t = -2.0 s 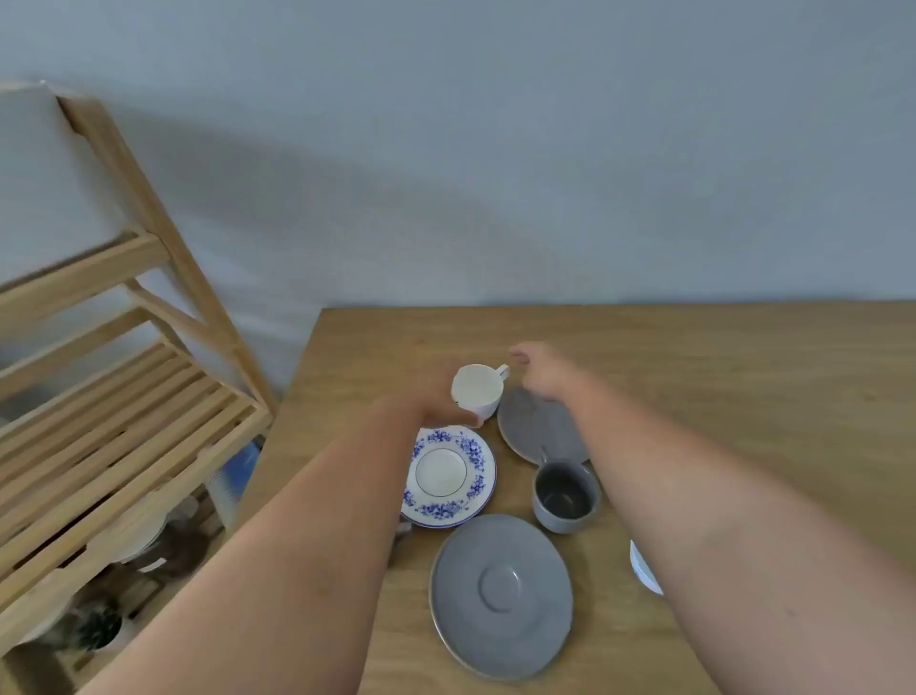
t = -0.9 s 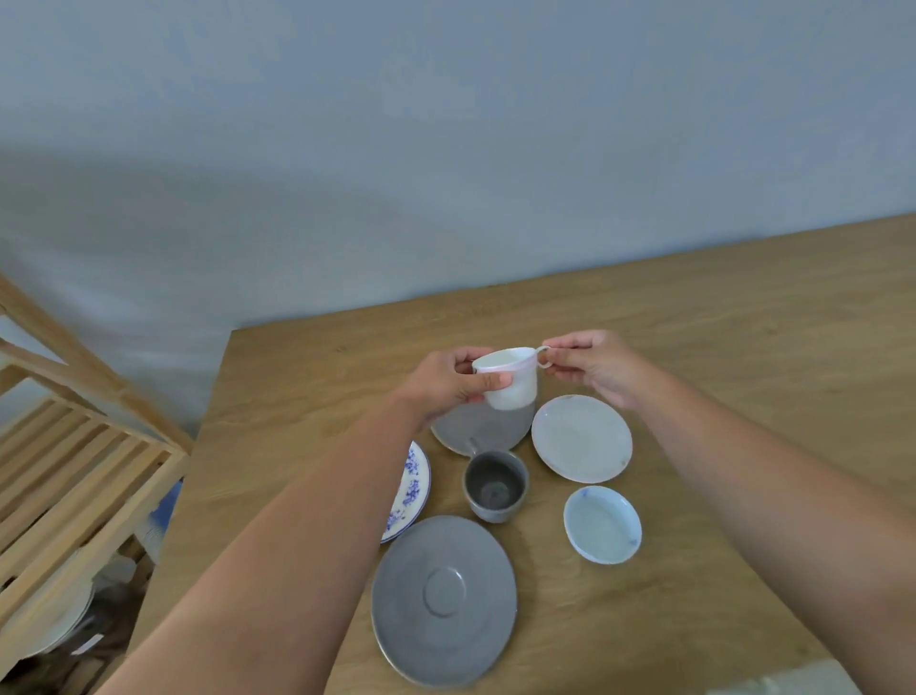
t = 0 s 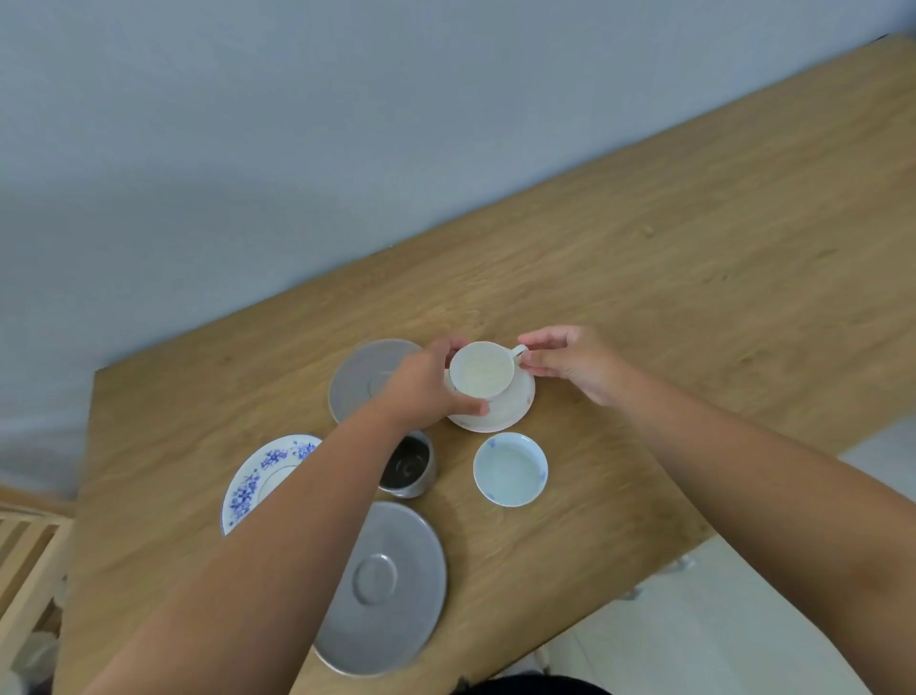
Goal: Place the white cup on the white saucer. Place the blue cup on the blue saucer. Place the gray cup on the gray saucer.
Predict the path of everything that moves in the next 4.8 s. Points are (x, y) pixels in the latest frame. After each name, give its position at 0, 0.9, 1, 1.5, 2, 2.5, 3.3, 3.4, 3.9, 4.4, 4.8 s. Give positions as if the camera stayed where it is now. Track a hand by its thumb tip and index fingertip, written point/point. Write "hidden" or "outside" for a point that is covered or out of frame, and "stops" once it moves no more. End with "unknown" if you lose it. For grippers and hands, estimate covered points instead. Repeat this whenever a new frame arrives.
blue patterned cup: (510, 470) (511, 469) (505, 463) (336, 440) (243, 477) (259, 488) stops
gray cup: (408, 466) (408, 466) (408, 466) (408, 466) (408, 466) (408, 466) (408, 466) (408, 466) (407, 455) (382, 419) (365, 364)
left hand: (488, 410)/(470, 348) (522, 514)/(501, 421) (523, 504)/(499, 419) (338, 472)/(312, 421) (244, 507)/(239, 475) (275, 529)/(238, 476) (288, 484)/(250, 406) (329, 483)/(300, 407) (386, 488)/(393, 431) (339, 428)/(347, 415) (331, 384)/(333, 372)
right hand: (522, 362)/(517, 342) (527, 515)/(513, 445) (524, 508)/(509, 449) (359, 433)/(346, 418) (259, 477)/(255, 466) (294, 500)/(269, 466) (359, 408)/(345, 374) (395, 409)/(385, 386) (410, 507)/(410, 420) (396, 447)/(397, 373) (389, 384)/(374, 318)

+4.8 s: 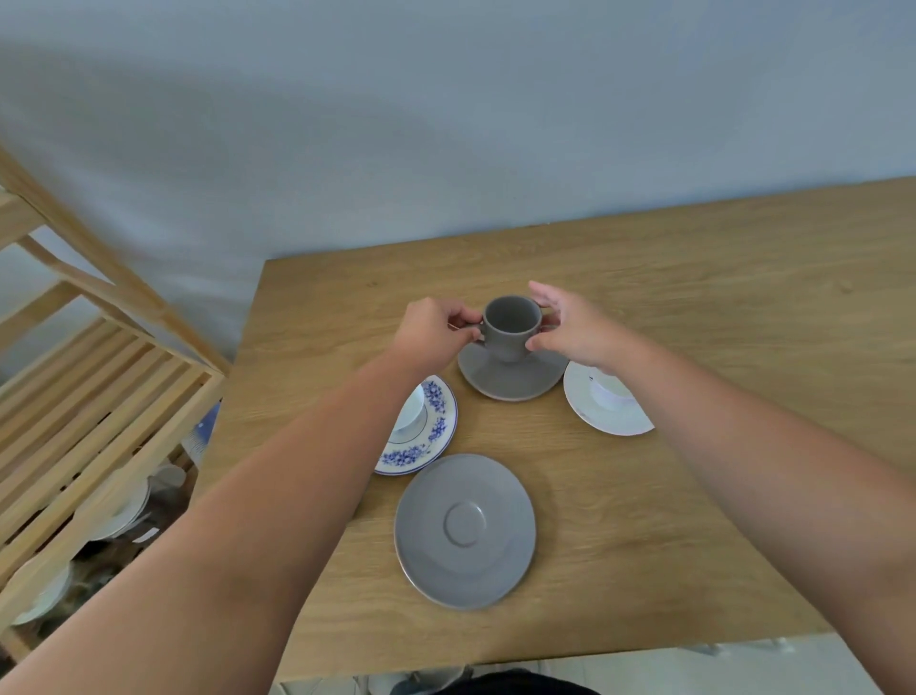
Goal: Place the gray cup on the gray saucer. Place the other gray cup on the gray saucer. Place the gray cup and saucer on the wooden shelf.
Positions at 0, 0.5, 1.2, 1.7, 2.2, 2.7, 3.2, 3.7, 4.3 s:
gray cup: (314, 495) (314, 495) (314, 495) (308, 495) (403, 489) (453, 508) (460, 509) (442, 525) (224, 539)
gray saucer: (465, 529) (465, 529) (465, 529) (465, 529) (465, 529) (465, 529) (465, 529) (453, 557) (252, 581)
left hand: (474, 334)/(478, 323) (475, 343)/(476, 335) (316, 452)/(313, 414) (328, 537)/(311, 459) (423, 520)/(401, 457) (470, 556)/(439, 472) (417, 555)/(404, 489) (385, 568)/(384, 525) (169, 609)/(174, 561)
right hand: (527, 352)/(529, 285) (530, 360)/(526, 284) (388, 461)/(369, 412) (359, 478)/(350, 466) (451, 466)/(436, 463) (497, 491)/(485, 483) (541, 492)/(529, 466) (506, 511)/(496, 496) (311, 508)/(288, 493)

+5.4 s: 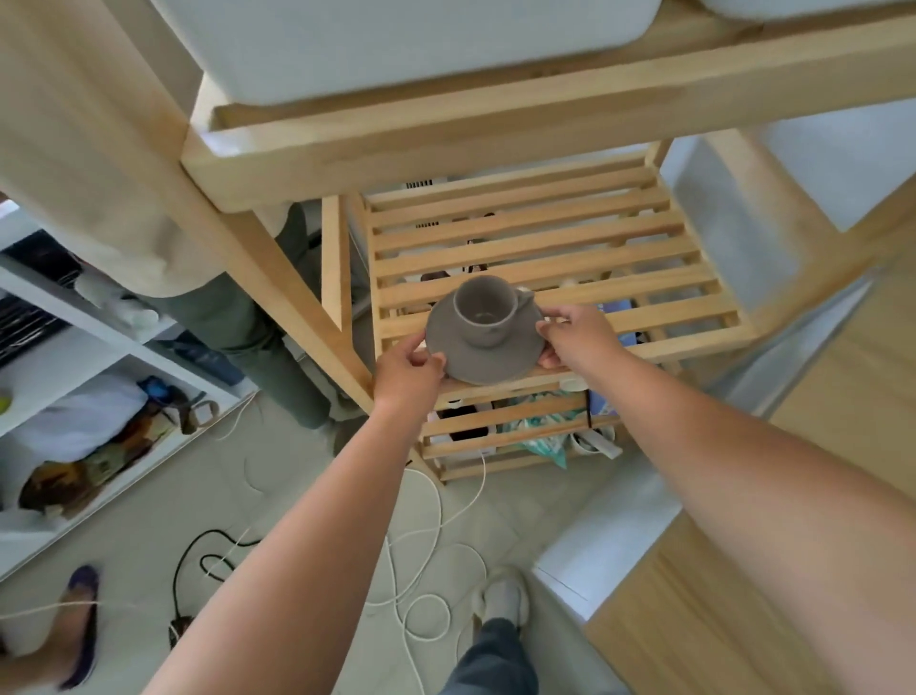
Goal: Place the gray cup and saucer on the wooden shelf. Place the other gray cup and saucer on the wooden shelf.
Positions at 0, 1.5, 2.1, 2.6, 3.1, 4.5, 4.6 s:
gray cup: (485, 310) (448, 215) (445, 206) stops
gray saucer: (487, 348) (453, 251) (451, 239) stops
left hand: (439, 354)/(421, 324) (404, 249)/(407, 249) (395, 239)/(405, 248) (486, 299)/(493, 286) (892, 560)/outside outside outside
right hand: (541, 321)/(535, 311) (502, 233)/(499, 229) (494, 224)/(497, 222) (572, 291)/(561, 280) outside outside outside

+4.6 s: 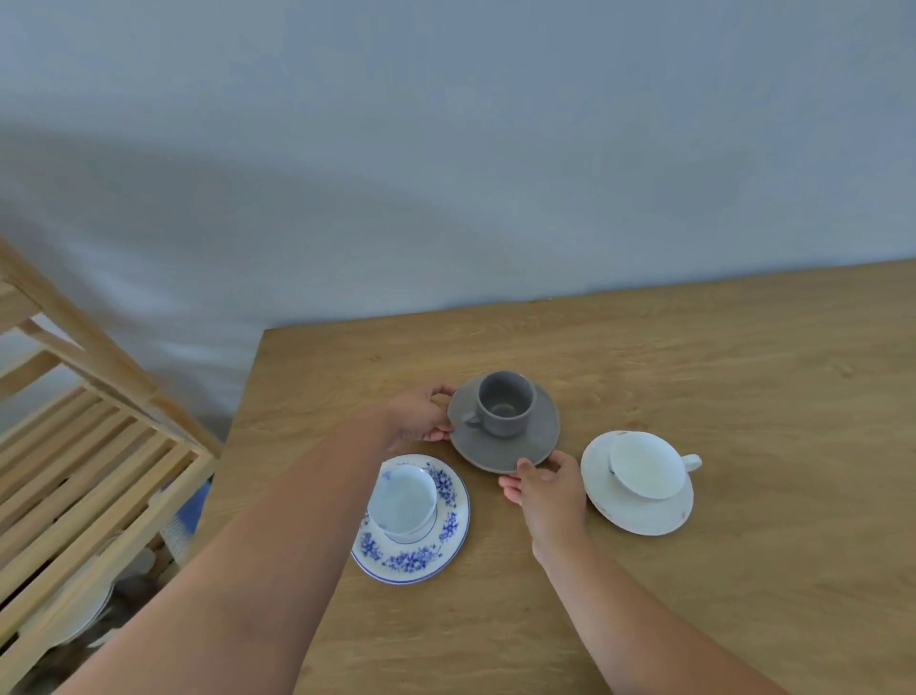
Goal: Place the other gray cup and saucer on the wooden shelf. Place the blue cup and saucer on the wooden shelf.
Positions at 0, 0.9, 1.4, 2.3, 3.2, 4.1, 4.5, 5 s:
gray cup: (504, 403) (150, 462) (2, 512) outside outside stops
gray saucer: (502, 433) (171, 496) (35, 531) (18, 493) (10, 475) stops
left hand: (449, 431)/(460, 399) (130, 535)/(125, 506) (9, 587)/(4, 562) outside outside outside (90, 576)/(90, 554) (344, 567)/(333, 536)
right hand: (522, 460)/(539, 450) (244, 482)/(240, 471) (112, 510)/(100, 496) (84, 466)/(82, 456) (46, 468)/(67, 449) (71, 456)/(66, 452) (195, 469)/(181, 461) (445, 459)/(434, 453)

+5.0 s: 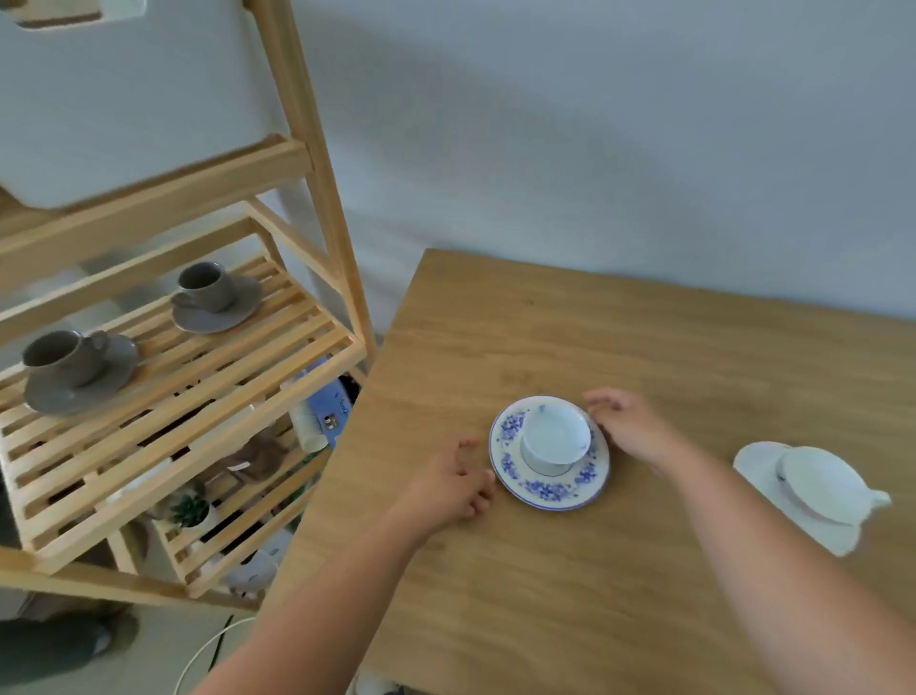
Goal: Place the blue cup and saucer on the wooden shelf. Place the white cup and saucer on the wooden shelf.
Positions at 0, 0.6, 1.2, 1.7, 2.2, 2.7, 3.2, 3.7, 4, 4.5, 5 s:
white cup: (826, 484) (826, 484) (826, 484) (826, 484) (826, 484) (826, 484) (826, 484) (826, 484) (826, 484) (826, 484) (796, 475)
blue patterned cup: (555, 437) (501, 435) (264, 423) (152, 453) (115, 447) (100, 442) (91, 443) stops
blue floral saucer: (548, 457) (499, 459) (263, 445) (157, 471) (128, 463) (120, 457) stops
white saucer: (796, 499) (796, 499) (796, 499) (796, 499) (796, 499) (796, 499) (796, 499) (796, 499) (796, 499) (796, 499) (774, 497)
left hand: (492, 473)/(482, 444) (458, 478)/(450, 436) (218, 486)/(214, 453) (100, 507)/(87, 483) (54, 499)/(54, 482) (38, 497)/(40, 484) (133, 494)/(115, 474) (458, 452)/(462, 428) (629, 515)/(628, 488) (742, 504)/(728, 476) (731, 498)/(716, 469)
right hand: (592, 413)/(579, 405) (546, 428)/(529, 416) (307, 397)/(292, 396) (194, 422)/(192, 421) (166, 417)/(159, 415) (143, 413)/(157, 418) (230, 378)/(217, 403) (570, 428)/(546, 441) (721, 523)/(698, 518) (861, 568)/(866, 547) (820, 536)/(826, 512)

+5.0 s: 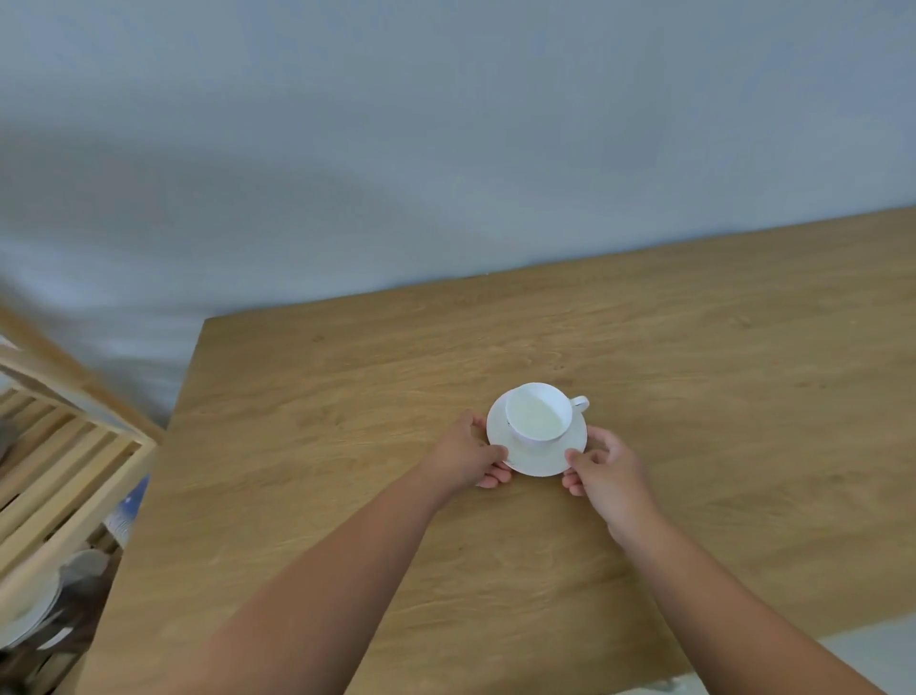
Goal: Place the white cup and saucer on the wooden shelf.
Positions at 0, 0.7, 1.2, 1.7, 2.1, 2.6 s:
white cup: (538, 413) (236, 442) outside outside outside outside
white saucer: (537, 436) (253, 466) (31, 545) outside outside (7, 528)
left hand: (505, 452)/(492, 431) (212, 504)/(193, 468) outside outside outside outside
right hand: (573, 453)/(575, 431) (289, 464)/(291, 437) (77, 518)/(43, 493) (28, 517)/(17, 491) (43, 520)/(27, 497) (50, 506)/(52, 472)

